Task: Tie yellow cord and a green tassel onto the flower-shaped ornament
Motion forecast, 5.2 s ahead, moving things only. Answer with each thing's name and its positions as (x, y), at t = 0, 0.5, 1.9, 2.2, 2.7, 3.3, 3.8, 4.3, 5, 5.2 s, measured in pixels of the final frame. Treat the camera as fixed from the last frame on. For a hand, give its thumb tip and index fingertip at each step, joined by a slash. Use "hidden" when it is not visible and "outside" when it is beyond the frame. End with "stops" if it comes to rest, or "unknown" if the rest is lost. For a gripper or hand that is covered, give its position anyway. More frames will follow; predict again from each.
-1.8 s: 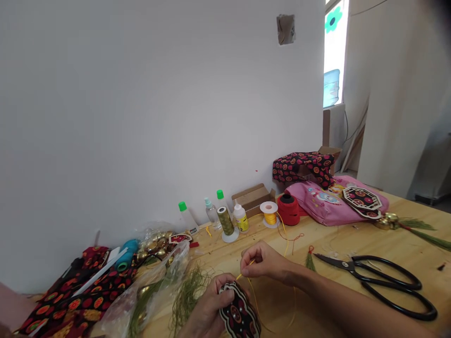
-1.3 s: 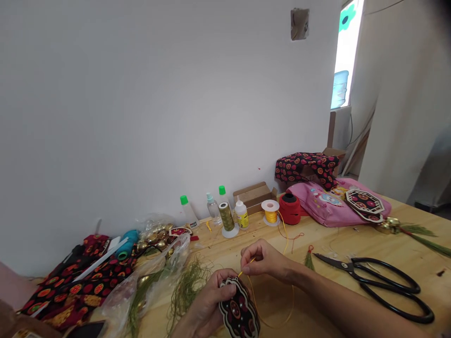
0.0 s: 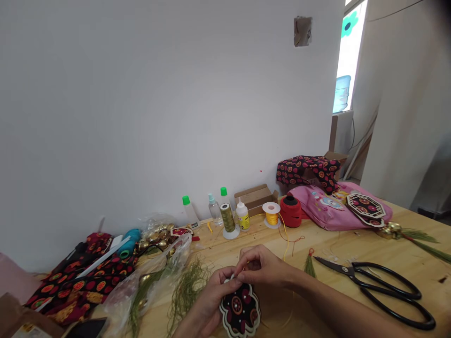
flower-shaped embroidered ornament: (240, 308) (238, 305) (248, 303) (223, 289) (222, 278) (223, 283) (227, 274) (234, 270) (191, 212) (193, 209)
yellow cord: (245, 269) (247, 253) (254, 226) (258, 239) (266, 236) (235, 252) (253, 263) (255, 281) (244, 241) (242, 243)
left hand: (243, 278)/(244, 273) (244, 277)/(244, 273) (259, 281)/(261, 293) (238, 262)/(233, 277) (234, 254)/(230, 274) (239, 254)/(233, 279) (248, 263)/(254, 268) (247, 271)/(260, 289) (192, 223)/(192, 216) (183, 221)/(180, 216)
right hand: (238, 279)/(235, 277) (248, 237)/(248, 243) (250, 180)/(249, 183) (274, 199)/(270, 197) (303, 187)/(299, 186) (233, 248)/(234, 264) (258, 262)/(260, 282) (259, 275)/(258, 296) (294, 248)/(290, 257) (286, 251)/(285, 260)

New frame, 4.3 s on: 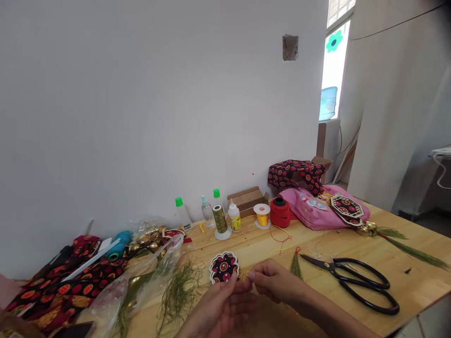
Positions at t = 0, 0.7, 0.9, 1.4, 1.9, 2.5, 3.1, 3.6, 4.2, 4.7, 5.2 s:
flower-shaped embroidered ornament: (224, 269) (184, 213) (186, 210) (190, 218) (221, 232) (212, 237) (212, 236) (219, 248) (219, 249) (215, 247) (215, 246)
yellow cord: (244, 278) (234, 239) (232, 241) (203, 240) (220, 254) (224, 263) (223, 265) (236, 273) (233, 268) (233, 268) (226, 268)
left hand: (236, 269)/(248, 286) (185, 223)/(185, 216) (175, 222)/(173, 216) (196, 233)/(197, 226) (215, 244)/(217, 238) (218, 247)/(219, 242) (219, 247)/(220, 242) (227, 255)/(229, 252) (226, 253)/(230, 251) (219, 251)/(223, 246) (217, 249)/(221, 243)
right hand: (247, 272)/(246, 293) (279, 245)/(276, 254) (273, 249)/(272, 258) (272, 245)/(266, 240) (224, 261)/(225, 269) (225, 269)/(230, 280) (222, 275)/(228, 286) (227, 262)/(235, 271) (234, 269)/(240, 278) (243, 268)/(244, 272) (227, 263)/(216, 263)

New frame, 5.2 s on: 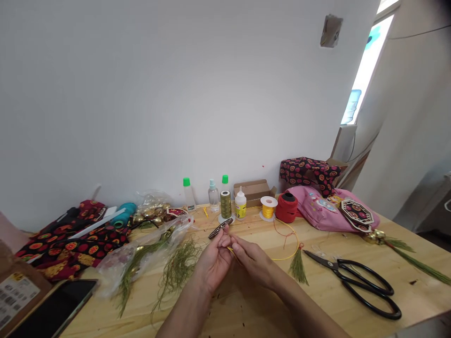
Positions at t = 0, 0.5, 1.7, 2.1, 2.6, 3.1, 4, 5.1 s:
flower-shaped embroidered ornament: (221, 228) (212, 226) (205, 226) (207, 226) (210, 227) (207, 225) (213, 227) (224, 248)
yellow cord: (231, 250) (241, 233) (244, 245) (227, 242) (236, 244) (234, 268) (231, 262) (258, 278)
left hand: (222, 231)/(228, 226) (216, 230)/(219, 224) (212, 227)/(215, 220) (214, 228)/(217, 220) (215, 229)/(217, 224) (207, 228)/(205, 224) (209, 223)/(213, 220) (249, 247)/(256, 254)
right hand: (234, 245)/(222, 243) (262, 235)/(260, 244) (269, 234)/(259, 245) (229, 258)/(231, 258) (244, 249)/(244, 263) (316, 252)/(310, 254) (288, 191)/(287, 196) (283, 270)/(278, 272)

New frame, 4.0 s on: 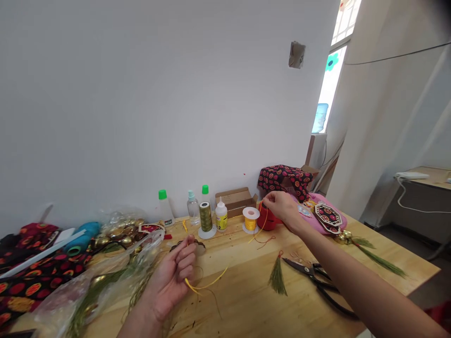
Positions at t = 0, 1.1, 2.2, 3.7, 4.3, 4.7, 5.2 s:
flower-shaped embroidered ornament: (189, 246) (199, 269) (189, 270) (191, 262) (224, 239) (244, 250) (277, 167)
yellow cord: (208, 284) (236, 300) (214, 291) (221, 288) (226, 306) (196, 313) (285, 243)
large black scissors: (319, 279) (319, 279) (293, 259) (297, 256) stops
left hand: (185, 242)/(189, 239) (227, 265)/(234, 272) (209, 268)/(213, 284) (209, 264)/(214, 274) (214, 223)/(212, 257) (228, 190)/(212, 229) (299, 332)/outside
right hand: (267, 200)/(266, 205) (260, 288)/(255, 289) (281, 260)/(281, 265) (241, 222)/(237, 207) (232, 246)/(225, 236) (229, 229)/(207, 212) (284, 164)/(272, 160)

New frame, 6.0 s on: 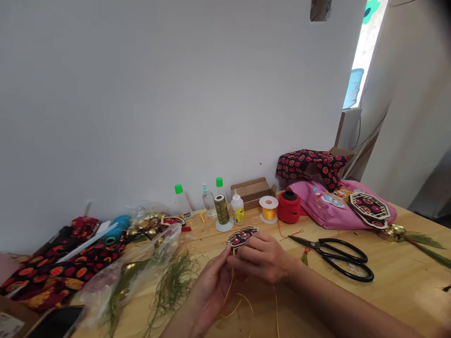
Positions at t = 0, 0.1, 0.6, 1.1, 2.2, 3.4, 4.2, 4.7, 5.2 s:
flower-shaped embroidered ornament: (242, 237) (237, 234) (224, 244) (223, 245) (223, 247) (228, 245) (223, 246) (224, 243) (226, 241)
yellow cord: (231, 284) (232, 284) (241, 278) (259, 257) (239, 276) (236, 297) (233, 274) (233, 263) (234, 260)
left hand: (235, 246)/(238, 247) (233, 249)/(235, 251) (229, 249)/(233, 244) (233, 253)/(234, 250) (234, 254)/(236, 251) (241, 255)/(243, 265) (234, 252)/(236, 254) (233, 251)/(235, 249) (233, 249)/(239, 262)
right hand: (239, 265)/(233, 261) (238, 267)/(233, 264) (241, 261)/(233, 264) (287, 231)/(291, 238) (238, 260)/(239, 268) (243, 249)/(230, 250) (242, 256)/(234, 250) (239, 254)/(241, 258) (237, 264)/(245, 269)

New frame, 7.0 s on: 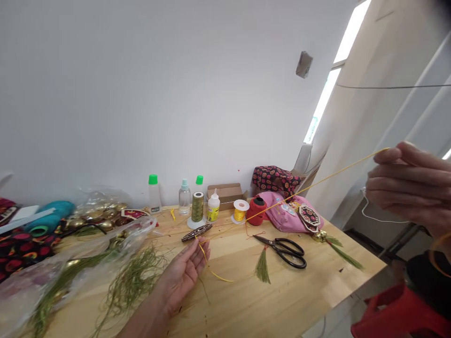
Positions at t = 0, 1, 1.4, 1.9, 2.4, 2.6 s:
yellow cord: (282, 202) (234, 279) (216, 269) (215, 265) (213, 252) (213, 252)
left hand: (197, 245)/(201, 238) (200, 245)/(203, 241) (202, 244)/(206, 241) (203, 247)/(206, 242) (204, 247)/(208, 239) (207, 249)/(210, 239)
right hand: (396, 147)/(374, 177) (232, 249)/(227, 248) (208, 259)/(210, 260) (216, 247)/(219, 258) (217, 247)/(213, 256) (217, 249)/(213, 258)

